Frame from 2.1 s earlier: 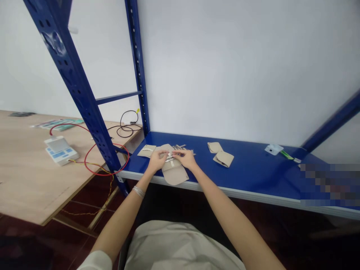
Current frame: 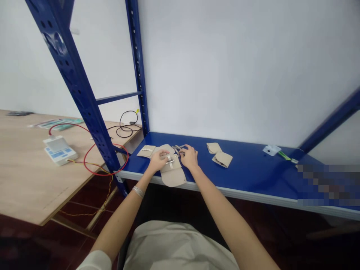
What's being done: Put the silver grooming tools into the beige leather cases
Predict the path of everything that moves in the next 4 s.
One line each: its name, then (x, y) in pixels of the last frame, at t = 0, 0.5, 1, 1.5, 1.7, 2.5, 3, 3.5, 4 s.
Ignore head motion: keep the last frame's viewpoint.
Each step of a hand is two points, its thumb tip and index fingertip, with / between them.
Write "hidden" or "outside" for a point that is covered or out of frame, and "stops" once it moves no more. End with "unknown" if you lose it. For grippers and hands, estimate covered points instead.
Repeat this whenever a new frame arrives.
silver grooming tool: hidden (181, 152) (181, 149) (178, 153) (178, 153) (175, 152) (173, 154) (172, 155) (170, 155)
right hand: (181, 153)/(179, 153) (181, 153)/(179, 151) (180, 149)/(179, 148) (177, 151)/(176, 150) (177, 150)/(177, 149) (175, 152)/(176, 152) (174, 153)/(174, 154) stops

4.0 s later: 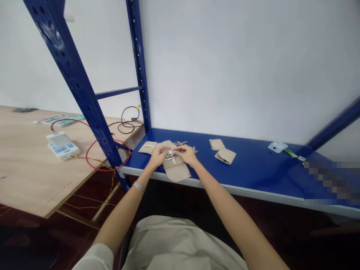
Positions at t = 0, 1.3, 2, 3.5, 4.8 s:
beige leather case: (175, 166) (177, 166) (177, 163) (175, 157) (161, 145)
silver nail clipper: (171, 158) (173, 158) (172, 157) (168, 153) (154, 145)
silver grooming tool: (171, 151) (172, 151) (171, 152) (166, 151) (151, 146)
left hand: (168, 152)/(171, 149) (170, 155)/(172, 149) (169, 152)/(171, 148) (169, 151)/(168, 146) (158, 144)/(149, 141)
right hand: (173, 151)/(174, 149) (174, 152)/(173, 151) (177, 149)/(174, 148) (188, 147)/(191, 146) (182, 152)/(185, 151)

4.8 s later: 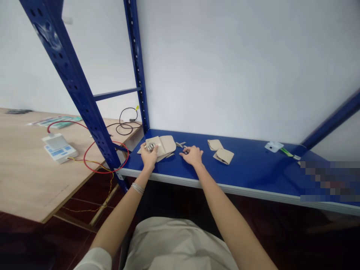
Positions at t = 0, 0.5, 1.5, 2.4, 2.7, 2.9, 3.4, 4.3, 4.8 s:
beige leather case: (160, 146) (160, 147) (161, 147) (161, 147) (161, 147) (161, 148) (161, 147) (162, 148) (170, 151)
silver nail clipper: (152, 146) (153, 147) (153, 147) (153, 147) (153, 147) (154, 147) (154, 147) (155, 147) (162, 149)
silver grooming tool: (150, 147) (150, 148) (150, 148) (150, 148) (151, 148) (151, 148) (152, 148) (152, 147) (159, 150)
slim silver grooming tool: hidden hidden hidden hidden hidden hidden (180, 150) (184, 148) (174, 141)
left hand: (157, 145)/(148, 142) (158, 146)/(149, 143) (159, 147)/(149, 143) (158, 147)/(149, 143) (158, 147)/(150, 143) (158, 147)/(150, 143) (159, 147)/(150, 143) (159, 147)/(151, 143) (167, 150)/(161, 144)
right hand: (180, 152)/(184, 152) (183, 153)/(184, 155) (189, 154)/(190, 153) (187, 153)/(189, 153) (187, 153)/(189, 154) (186, 153)/(188, 154) (188, 153)/(186, 154) (189, 148)/(187, 148) (179, 139)/(180, 139)

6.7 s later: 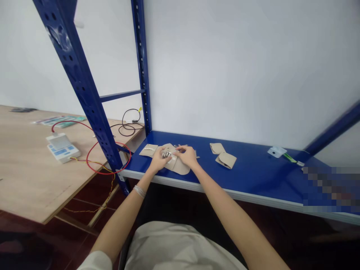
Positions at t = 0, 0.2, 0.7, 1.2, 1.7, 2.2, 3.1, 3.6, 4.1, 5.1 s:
beige leather case: (175, 163) (175, 162) (171, 155) (171, 155) (172, 155) (172, 156) (171, 158) (172, 158) (168, 151) (168, 156)
thin silver grooming tool: hidden hidden (195, 154) (194, 151) (177, 145) (175, 147) (170, 150) (170, 151) hidden hidden
right hand: (174, 153)/(176, 150) (174, 154)/(176, 149) (197, 151)/(200, 151) (194, 151)/(197, 151) (176, 145)/(176, 139) (174, 147)/(177, 143) (171, 152)/(170, 147) (172, 151)/(171, 149) (184, 146)/(182, 145) (169, 154)/(171, 145)

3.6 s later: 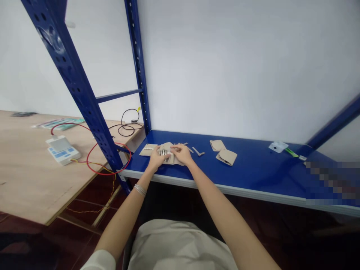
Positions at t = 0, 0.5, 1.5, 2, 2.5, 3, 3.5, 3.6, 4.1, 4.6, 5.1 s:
beige leather case: (172, 157) (167, 150) (168, 155) (168, 161) (169, 161) (170, 161) (169, 160) (168, 157) (172, 153) (186, 141) (201, 145)
left hand: (170, 155)/(162, 146) (163, 150)/(161, 147) (163, 144)/(168, 147) (170, 150)/(168, 152) (170, 151)/(169, 151) (171, 151)/(170, 152) (169, 150)/(168, 150) (167, 148)/(166, 149) (172, 151)/(169, 148) stops
right hand: (171, 150)/(170, 148) (183, 144)/(181, 144) (169, 153)/(171, 143) (170, 149)/(171, 150) (171, 150)/(170, 150) (172, 150)/(171, 152) (171, 149)/(171, 149) (170, 150)/(170, 148) (175, 146)/(177, 141) (183, 142)/(187, 139) (194, 146)/(198, 140)

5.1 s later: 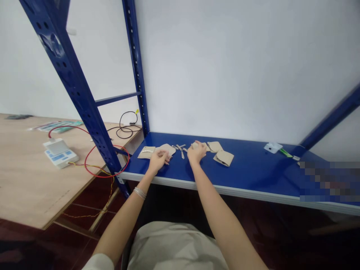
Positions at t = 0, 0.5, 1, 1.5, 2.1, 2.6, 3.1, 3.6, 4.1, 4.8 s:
beige leather case: (146, 153) (146, 153) (155, 152) (156, 153) (158, 150) (155, 146) (160, 150) (163, 150) (162, 152) (159, 142)
small silver grooming tool: hidden hidden (180, 150) (181, 151) (181, 150) (178, 145) (174, 149) (173, 151) (171, 151) (178, 146)
left hand: (170, 151)/(167, 153) (172, 158)/(170, 157) (163, 156)/(157, 151) (166, 158)/(153, 151) (157, 152)/(155, 149) (151, 147)/(152, 146) (160, 148)/(159, 149) (164, 154)/(158, 151) (161, 151)/(157, 150) (153, 145)/(144, 135)
right hand: (192, 147)/(196, 142) (182, 150)/(181, 148) (182, 151)/(181, 148) (182, 153)/(181, 151) (183, 151)/(180, 149) (175, 147)/(176, 143) (171, 151)/(171, 148) (170, 153)/(169, 150) (168, 154)/(166, 151) (176, 146)/(176, 145)

